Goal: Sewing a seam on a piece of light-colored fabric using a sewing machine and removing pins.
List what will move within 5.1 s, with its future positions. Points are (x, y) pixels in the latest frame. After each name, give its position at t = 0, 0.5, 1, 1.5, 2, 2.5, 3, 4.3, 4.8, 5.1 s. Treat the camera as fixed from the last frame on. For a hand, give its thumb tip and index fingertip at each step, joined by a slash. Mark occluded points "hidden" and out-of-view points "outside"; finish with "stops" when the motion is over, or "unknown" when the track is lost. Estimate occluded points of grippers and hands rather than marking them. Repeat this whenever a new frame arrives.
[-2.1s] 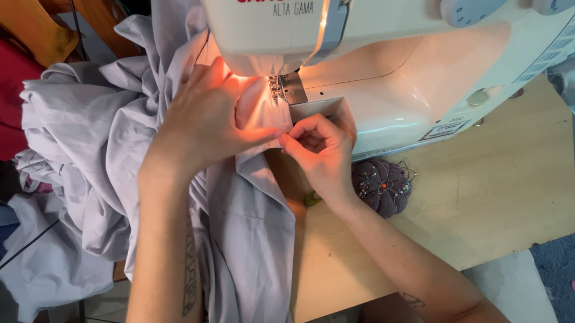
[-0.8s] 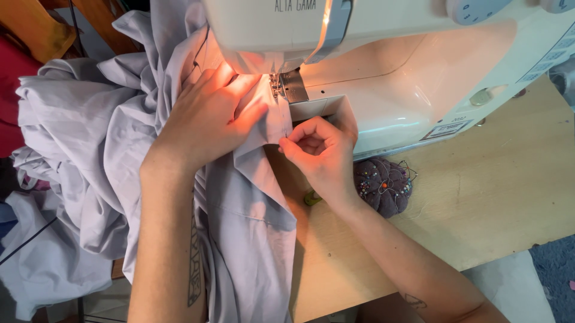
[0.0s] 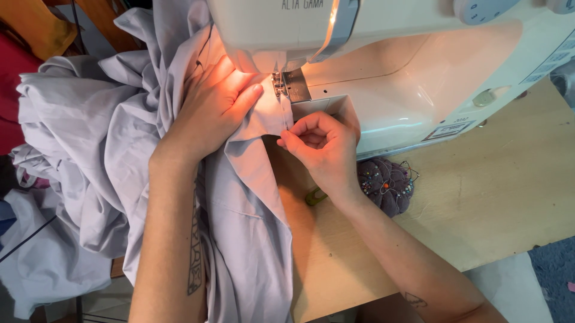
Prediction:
light lavender fabric: (166, 151) (167, 152) (164, 151) (164, 151) (164, 150) (163, 151) (164, 151) (159, 145) (157, 141) (156, 140)
straight sewing pin: (286, 124) (287, 121) (286, 122) (284, 120) (295, 130) (294, 125) (293, 121) (291, 115) (293, 111) (293, 109)
left hand: (255, 85)/(256, 107) (250, 79)/(253, 103) (267, 79)/(262, 82) (284, 106)/(257, 111) (284, 106)/(264, 111) (278, 111)/(257, 112) (278, 114)/(257, 109) (283, 113)/(247, 106) (280, 109)/(263, 86) (275, 109)/(269, 61)
right hand: (285, 133)/(294, 139) (286, 129)/(295, 134) (285, 134)/(301, 134) (283, 126)/(291, 135) (302, 139)/(310, 154) (298, 130)/(302, 145) (296, 129)/(300, 144) (293, 121)/(298, 136) stops

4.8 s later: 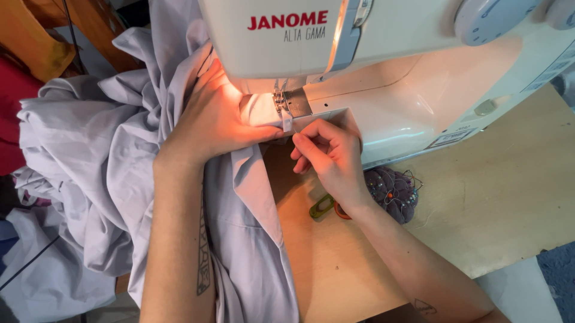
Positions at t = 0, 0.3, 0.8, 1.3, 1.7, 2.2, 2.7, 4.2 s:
straight sewing pin: (295, 128) (295, 127) (300, 124) (283, 145) (285, 142) (286, 145) (292, 148) (474, 98)
left hand: (282, 128)/(264, 105) (277, 128)/(269, 81) (279, 127)/(270, 99) (268, 124)/(214, 110) (268, 120)/(219, 109) (261, 105)/(219, 109) (270, 122)/(258, 112) (251, 111)/(221, 111)
right hand: (296, 137)/(301, 151) (297, 136)/(302, 151) (303, 133)/(306, 147) (294, 149)/(300, 162) (295, 150)/(301, 161) (296, 153)/(302, 162) (301, 154)/(306, 162) (509, 107)/(487, 126)

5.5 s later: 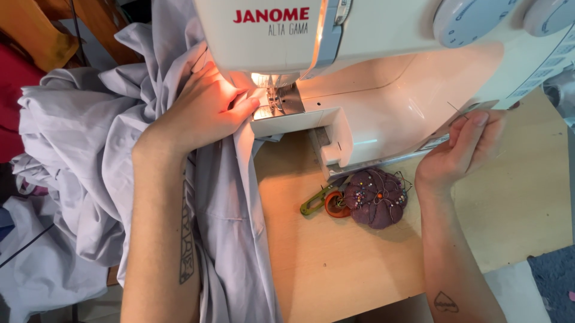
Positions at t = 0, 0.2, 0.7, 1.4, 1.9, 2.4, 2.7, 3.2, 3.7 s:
light lavender fabric: (148, 160) (148, 161) (151, 158) (146, 163) (141, 166) (148, 168) (152, 175) (156, 178) (159, 180)
left hand: (253, 96)/(211, 103) (251, 96)/(213, 106) (260, 94)/(220, 102) (240, 96)/(199, 127) (241, 96)/(196, 120) (237, 123)/(219, 123) (246, 96)/(218, 123) (245, 134)/(229, 156) (212, 123)/(229, 135)
right hand: (480, 116)/(465, 139) (491, 122)/(472, 144) (361, 178)/(388, 185) (333, 132)/(347, 149) (313, 63)/(311, 73) (326, 62)/(316, 59) (331, 54)/(319, 64) (323, 68)/(328, 80) (339, 67)/(358, 89)

